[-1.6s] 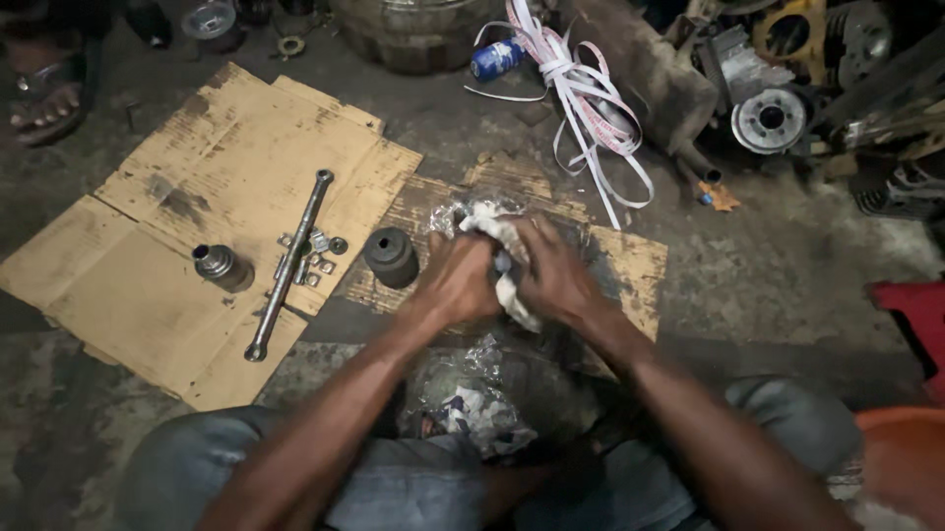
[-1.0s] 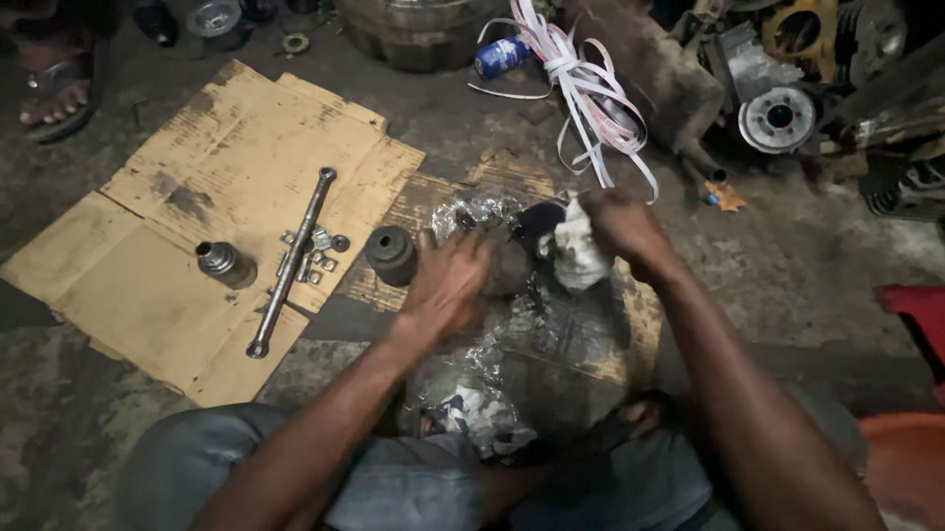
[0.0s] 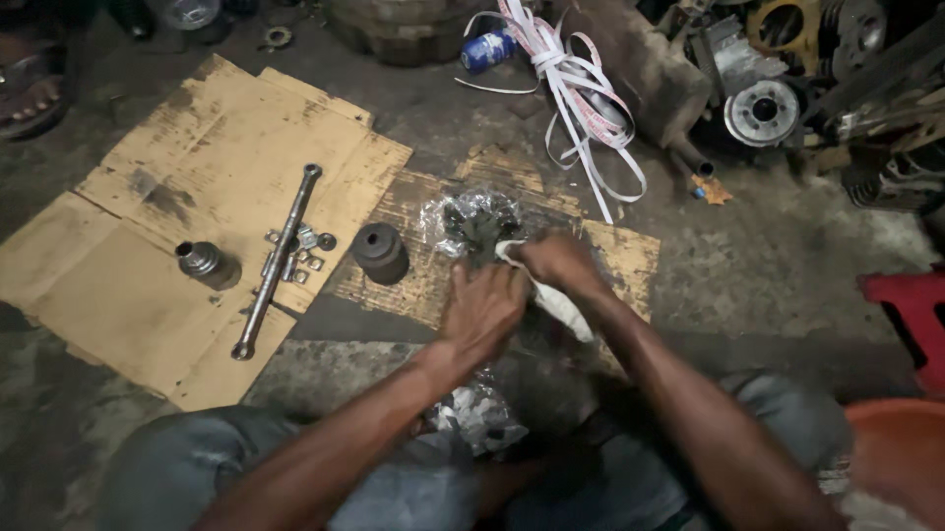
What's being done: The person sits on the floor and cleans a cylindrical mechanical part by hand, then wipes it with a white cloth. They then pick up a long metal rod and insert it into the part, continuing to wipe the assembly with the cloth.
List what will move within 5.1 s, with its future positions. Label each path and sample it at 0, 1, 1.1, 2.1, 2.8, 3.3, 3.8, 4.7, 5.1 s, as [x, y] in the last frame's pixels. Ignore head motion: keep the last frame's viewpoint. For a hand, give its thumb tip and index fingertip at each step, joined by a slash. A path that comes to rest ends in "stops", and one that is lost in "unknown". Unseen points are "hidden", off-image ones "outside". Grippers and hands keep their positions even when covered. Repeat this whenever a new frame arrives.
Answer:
dark ribbed cylindrical rubber boot: [509, 288] [488, 267] [474, 273] [484, 249] [471, 236] [490, 261] [482, 265] [496, 300] [478, 300]
stained white cloth: [549, 295] [506, 219] [500, 242] [551, 187] [528, 234] [532, 273] [548, 242] [534, 294] [509, 278]
left hand: [505, 299]/[512, 277] [503, 273]/[486, 234] [495, 276]/[494, 260] [498, 259]/[487, 235] [491, 253]/[475, 204] [510, 295]/[518, 249] [464, 267]/[504, 256] [518, 344]/[510, 333] [505, 308]/[513, 298]
right hand: [511, 247]/[534, 252] [511, 247]/[497, 217] [526, 269]/[491, 240] [566, 213]/[546, 179] [566, 179]/[543, 178] [516, 241]/[509, 221] [555, 237]/[551, 194] [514, 241]/[507, 212] [504, 269]/[494, 240]

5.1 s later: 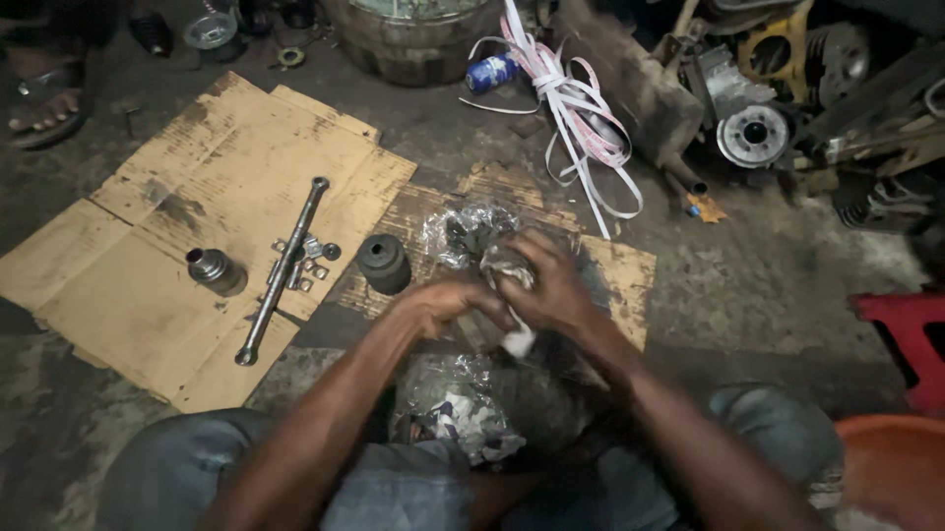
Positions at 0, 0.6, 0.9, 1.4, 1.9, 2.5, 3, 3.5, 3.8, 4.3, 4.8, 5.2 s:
dark ribbed cylindrical rubber boot: [480, 310] [480, 274] [520, 305] [482, 290] [529, 295] [519, 294] [500, 266] [507, 287] [487, 279] [479, 274] [479, 241] [475, 289]
stained white cloth: [511, 288] [520, 270] [543, 291] [496, 257] [540, 243] [544, 276] [552, 250] [527, 272] [500, 264] [516, 285] [524, 252] [495, 255]
left hand: [507, 318]/[515, 308] [488, 306]/[496, 280] [504, 331]/[503, 314] [491, 310]/[489, 298] [506, 311]/[525, 286] [495, 313]/[513, 253] [463, 282]/[476, 234] [489, 291]/[497, 258] [500, 302]/[495, 280] [478, 283]/[504, 273] [502, 269]/[481, 222] [501, 295]/[499, 255]
right hand: [506, 279]/[497, 251] [514, 270]/[508, 243] [529, 244]/[522, 221] [498, 267]/[490, 234] [532, 244]/[538, 213] [536, 250]/[541, 228] [569, 224]/[552, 213] [531, 235]/[524, 225] [508, 245]/[515, 232] [539, 272]/[522, 248] [545, 231]/[547, 209] [521, 249]/[517, 220]

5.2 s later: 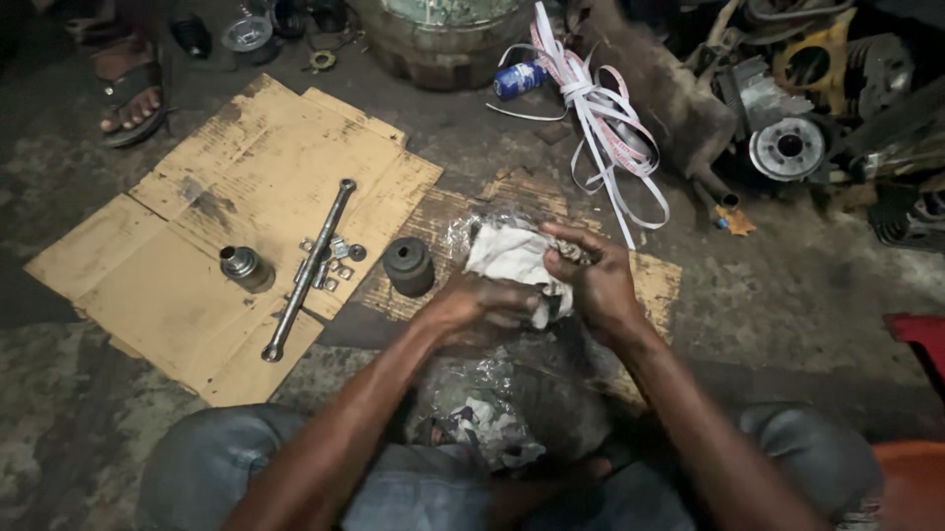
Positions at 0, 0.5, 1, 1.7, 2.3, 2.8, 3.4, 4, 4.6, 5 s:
dark ribbed cylindrical rubber boot: [499, 295] [488, 262] [507, 259] [520, 268] [515, 231] [540, 253] [528, 270] [506, 239] [542, 251] [509, 242]
stained white cloth: [520, 263] [623, 246] [527, 236] [541, 222] [554, 206] [583, 241] [563, 236] [533, 243] [566, 288] [576, 261]
left hand: [525, 302]/[523, 263] [485, 288]/[513, 250] [533, 287]/[496, 245] [531, 261]/[536, 257] [538, 218]/[533, 212] [535, 227]/[547, 224] [546, 263]/[553, 262] [510, 223]/[536, 214] [563, 254]/[563, 222] [501, 225]/[513, 217]
right hand: [547, 257]/[543, 228] [636, 241]/[649, 186] [542, 240]/[538, 233] [548, 224]/[566, 218] [554, 219]/[559, 215] [597, 212]/[572, 217] [572, 228]/[570, 233] [529, 258]/[543, 217] [591, 234]/[559, 228] [611, 222]/[589, 224]

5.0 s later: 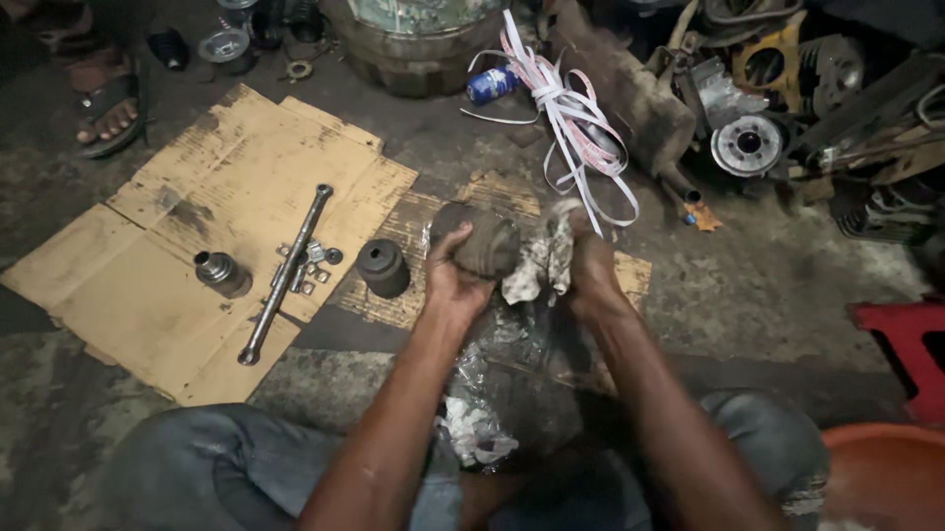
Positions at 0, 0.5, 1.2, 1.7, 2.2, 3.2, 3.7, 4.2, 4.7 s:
dark ribbed cylindrical rubber boot: [475, 240] [465, 244] [515, 269] [521, 273] [486, 243] [473, 237] [480, 259] [448, 239] [511, 274]
stained white cloth: [543, 258] [483, 258] [563, 265] [551, 279] [552, 221] [552, 272] [526, 256] [567, 246] [538, 252]
left hand: [466, 223]/[480, 216] [436, 207]/[476, 206] [528, 276]/[523, 245] [548, 306]/[526, 246] [504, 259]/[488, 227] [475, 262]/[462, 254] [484, 281]/[465, 271] [460, 224]/[469, 220] [518, 275]/[527, 267]
right hand: [576, 219]/[555, 221] [528, 288]/[505, 271] [558, 212]/[551, 220] [557, 216]/[530, 205] [562, 202]/[570, 159] [567, 294]/[536, 256] [548, 283]/[522, 254] [569, 264]/[553, 228] [544, 214]/[544, 229]

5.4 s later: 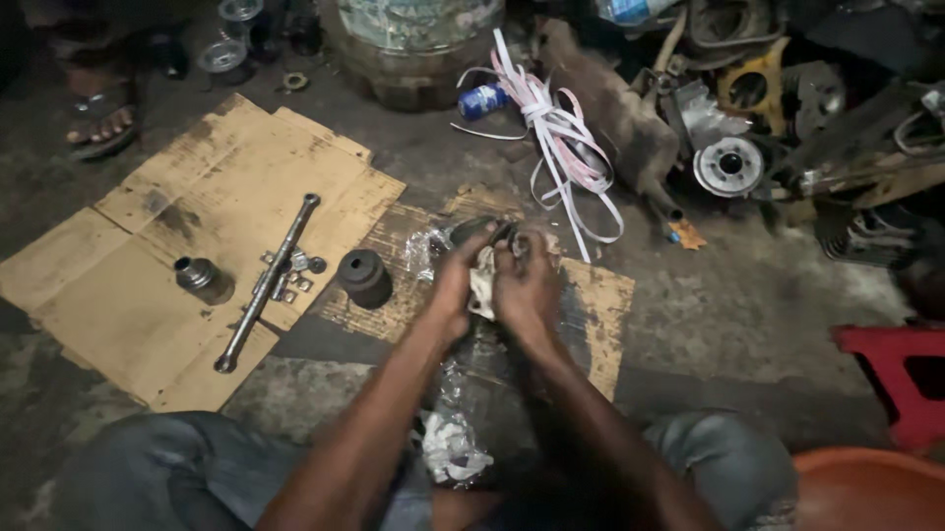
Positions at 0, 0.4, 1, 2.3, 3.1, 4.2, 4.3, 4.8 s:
dark ribbed cylindrical rubber boot: [475, 243] [487, 279] [487, 283] [449, 260] [463, 260] [507, 269] [507, 286] [442, 251]
stained white cloth: [489, 273] [531, 257] [510, 255] [565, 261] [550, 258] [538, 235] [551, 242] [519, 260]
left hand: [486, 231]/[504, 230] [473, 264]/[499, 253] [487, 254]/[506, 254] [461, 237]/[474, 239] [464, 223]/[465, 243] [510, 239]/[518, 239] [513, 251]/[527, 266] [390, 225]/[453, 221]
right hand: [501, 245]/[517, 232] [541, 231]/[559, 207] [494, 243]/[512, 221] [579, 219]/[568, 232] [588, 232]/[566, 235] [569, 224]/[557, 229] [554, 230]/[547, 234] [531, 244]/[534, 215]

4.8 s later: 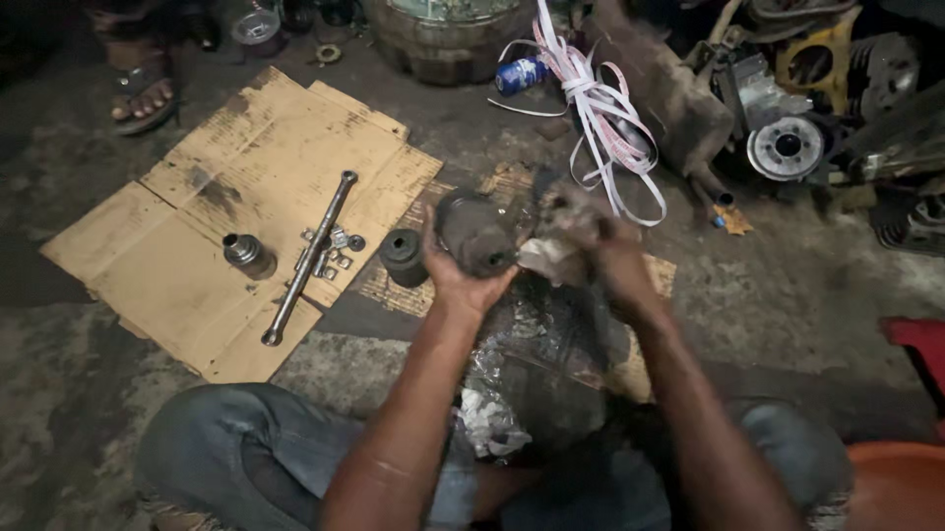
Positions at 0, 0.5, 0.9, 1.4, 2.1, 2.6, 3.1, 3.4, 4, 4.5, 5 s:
dark ribbed cylindrical rubber boot: [475, 233] [493, 238] [491, 234] [488, 251] [565, 222] [542, 239] [566, 203] [571, 206] [581, 213] [514, 162] [469, 229]
stained white cloth: [558, 243] [606, 242] [538, 257] [589, 241] [635, 329] stops
long metal rod: [310, 258] [310, 258] [310, 258] [310, 258] [308, 247] [311, 248] [322, 186] [401, 230] [444, 248] [467, 254] [460, 287]
left hand: [424, 207]/[486, 203] [443, 196]/[496, 194] [464, 204]/[503, 204] [468, 193]/[503, 215] [356, 217]/[342, 198] [342, 229]/[323, 219] [337, 160]/[331, 150] [412, 206]/[409, 191] [475, 254]/[464, 235] [485, 263]/[485, 239] [492, 302]/[488, 275]
right hand: [569, 226]/[572, 197] [596, 219]/[601, 202] [504, 264]/[520, 212] [572, 271]/[590, 213] [556, 240]/[594, 198] [542, 261]/[553, 214] [572, 203]/[597, 178] [594, 188]/[579, 187] [583, 194]/[615, 173] [511, 169]/[544, 97] [460, 212]/[462, 174]

